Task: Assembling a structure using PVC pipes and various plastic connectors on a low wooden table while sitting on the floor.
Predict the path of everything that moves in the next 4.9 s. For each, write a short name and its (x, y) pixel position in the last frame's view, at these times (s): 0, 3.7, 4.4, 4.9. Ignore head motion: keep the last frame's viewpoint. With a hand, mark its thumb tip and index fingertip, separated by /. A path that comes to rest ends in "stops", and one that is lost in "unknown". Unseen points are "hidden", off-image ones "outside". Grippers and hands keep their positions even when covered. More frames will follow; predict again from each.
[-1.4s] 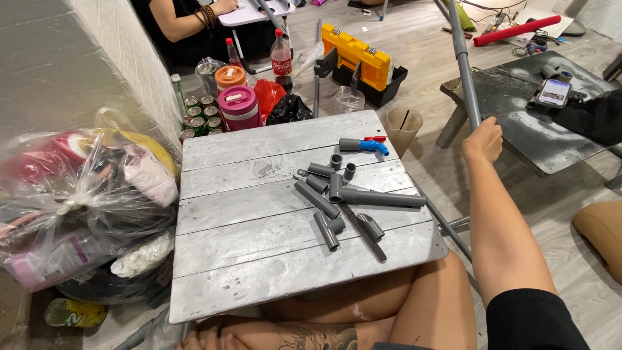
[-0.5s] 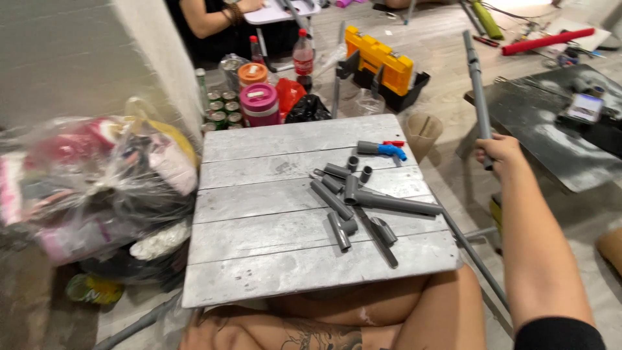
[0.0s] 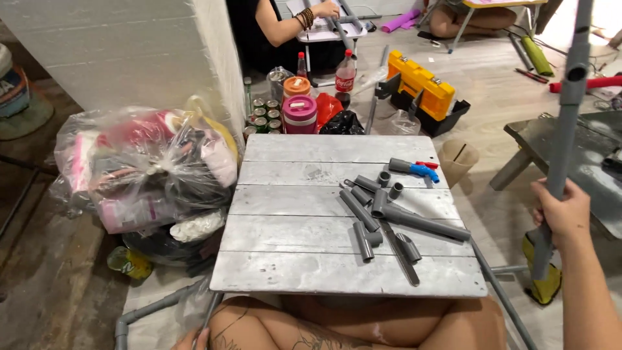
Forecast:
long gray PVC pipe: (555, 190) outside (253, 227) (319, 241)
gray PVC coupling with side hole: (576, 72) outside (359, 144) (437, 217)
gray PVC pipe with slanted tip: (584, 19) (610, 86) (429, 85) (569, 193)
right hand: (533, 183)/(539, 188) outside (282, 197)/(279, 198) (356, 230)/(353, 231)

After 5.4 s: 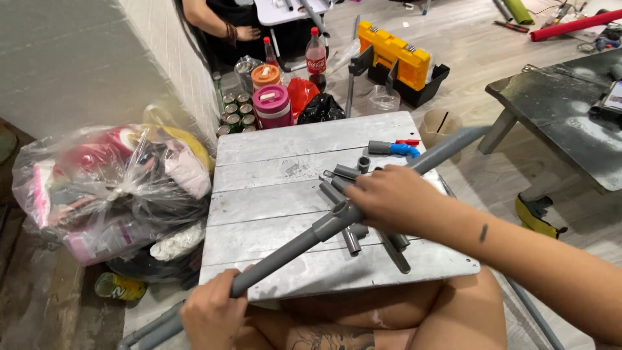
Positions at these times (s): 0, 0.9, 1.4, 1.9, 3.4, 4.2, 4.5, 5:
long gray PVC pipe: (258, 272) (208, 292) (238, 266) (252, 240) stops
gray PVC coupling with side hole: (338, 219) (396, 159) (377, 217) (351, 260) (299, 258) stops
gray PVC pipe with slanted tip: (428, 160) (486, 127) (459, 207) (432, 250) (406, 185) (418, 193) stops
left hand: (241, 276)/(238, 279) (204, 315)/(192, 343) (255, 267)/(243, 263) (322, 257)/(318, 230) (302, 268)/(307, 241) (223, 314)/(198, 301) (253, 313)/(221, 296) (229, 330)/(211, 318)
right hand: (365, 212)/(353, 195) (453, 110)/(472, 137) (431, 220)/(436, 212) (402, 262)/(400, 244) (397, 190)/(393, 174) (435, 242)/(436, 229) (439, 240)/(440, 234) (445, 238)/(444, 241)

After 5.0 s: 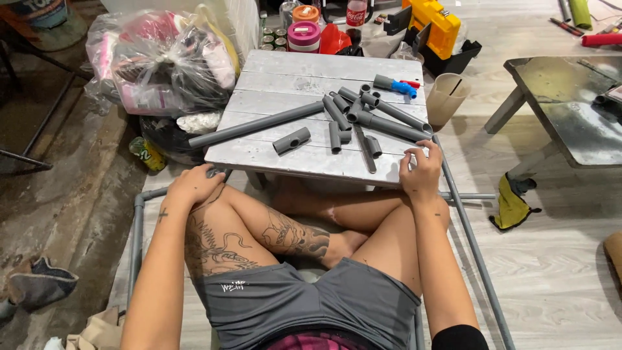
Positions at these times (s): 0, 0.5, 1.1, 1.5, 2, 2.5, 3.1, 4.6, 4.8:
low silver-gray wooden table: (326, 113) (321, 110) (321, 110) (321, 110) (314, 106) (316, 104) (315, 124) (314, 177) (315, 178)
left hand: (222, 173)/(211, 168) (211, 176)/(204, 187) (209, 180)/(203, 186) (204, 180)/(199, 184) (223, 163)/(204, 157) (220, 149)/(209, 153) (212, 173)/(210, 171) (226, 261)/(225, 260) (244, 277)/(243, 279)
right hand: (410, 153)/(408, 155) (412, 156)/(410, 159) (398, 153)/(396, 155) (380, 157)/(378, 157) (398, 162)/(395, 152) (416, 145)/(417, 134) (423, 173)/(421, 161) (434, 258)/(435, 239) (435, 257)/(435, 239)

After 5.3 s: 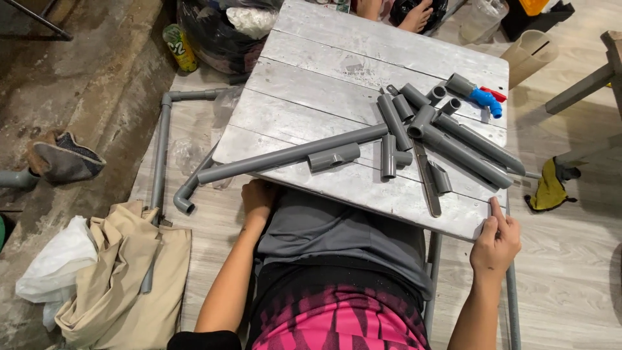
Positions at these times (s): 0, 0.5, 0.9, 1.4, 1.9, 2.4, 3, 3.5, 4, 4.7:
long gray PVC pipe: (294, 154) (294, 154) (294, 154) (294, 154) (294, 154) (294, 154) (299, 224) (282, 185) stops
gray PVC coupling with side hole: (333, 157) (333, 157) (333, 157) (333, 157) (333, 157) (333, 157) (333, 157) (318, 232) (322, 226) (312, 232)
low silver-gray wooden table: (371, 115) (377, 122) (383, 126) (378, 155) (376, 170) (372, 171) stops
flat metal file: (428, 180) (428, 180) (428, 180) (428, 180) (428, 180) (428, 180) (428, 180) (428, 180) (413, 251) (447, 251)
left hand: (279, 182)/(272, 197) (204, 136)/(211, 132) (235, 136)/(227, 131) (224, 180)/(233, 176) (212, 214)/(215, 203) (201, 225)/(199, 210) (276, 261)/(285, 241) (314, 254)/(312, 224) (314, 239)/(314, 214) (317, 227)/(314, 218)
right hand: (495, 218)/(495, 200) (493, 213)/(499, 193) (495, 216)/(500, 196) (496, 253)/(503, 230) (487, 294)/(509, 252) (492, 291)/(501, 257) (467, 261)/(467, 259) (414, 260)/(430, 246) (408, 262)/(424, 251) (458, 267)/(459, 261)

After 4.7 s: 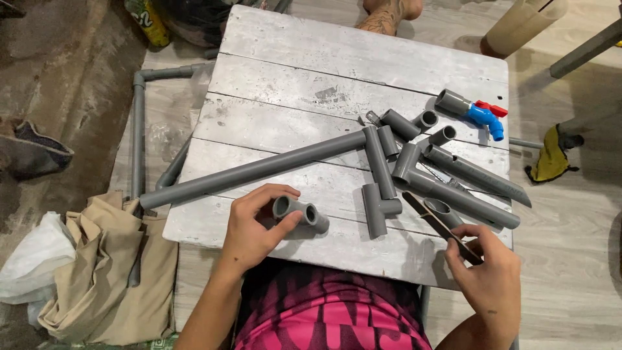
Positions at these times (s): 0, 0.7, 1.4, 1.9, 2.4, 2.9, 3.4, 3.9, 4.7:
gray PVC coupling with side hole: (301, 215) (306, 205) (313, 212) (317, 217) (281, 194) (260, 199) (415, 281) (449, 270) (446, 266)
flat metal file: (442, 228) (367, 226) (356, 227) (355, 226) (441, 211) (429, 211) (432, 215) stops
left hand: (301, 212)/(298, 203) (299, 210)/(291, 202) (309, 219)/(298, 206) (318, 228)/(304, 209) (272, 205)/(261, 191) (255, 229)/(240, 198) (329, 274)/(340, 262) (91, 261)/(127, 279) (101, 256)/(150, 260)
right hand: (453, 245)/(455, 239) (375, 242)/(375, 232) (370, 243)/(365, 232) (370, 243)/(364, 232) (444, 226)/(444, 216) (431, 232)/(428, 223) (394, 265)/(399, 259) (423, 246)/(432, 249) (420, 244)/(431, 248)

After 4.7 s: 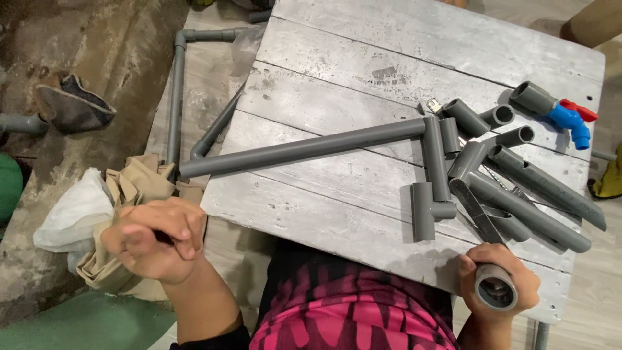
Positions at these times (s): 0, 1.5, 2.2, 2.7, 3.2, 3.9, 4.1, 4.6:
long gray PVC pipe: (303, 148) (306, 129) (303, 127) (314, 88) (322, 76) (371, 103) (381, 102) (429, 152)
gray PVC coupling with side hole: (495, 285) (498, 288) (465, 270) (453, 254) (402, 279) (420, 231) stops
left hand: (138, 228)/(185, 236) (218, 166)/(221, 163) (243, 156)/(236, 140) (243, 159)/(253, 145) (274, 193)/(282, 170) (299, 203)/(299, 197) (314, 198)/(296, 198) (341, 206)/(334, 190)
right hand: (464, 254)/(475, 260) (450, 254)/(462, 257) (444, 259)/(441, 241) (433, 256)/(442, 224) (377, 263)/(377, 229) (391, 234)/(389, 223) (392, 235)/(388, 225) (473, 230)/(475, 221)

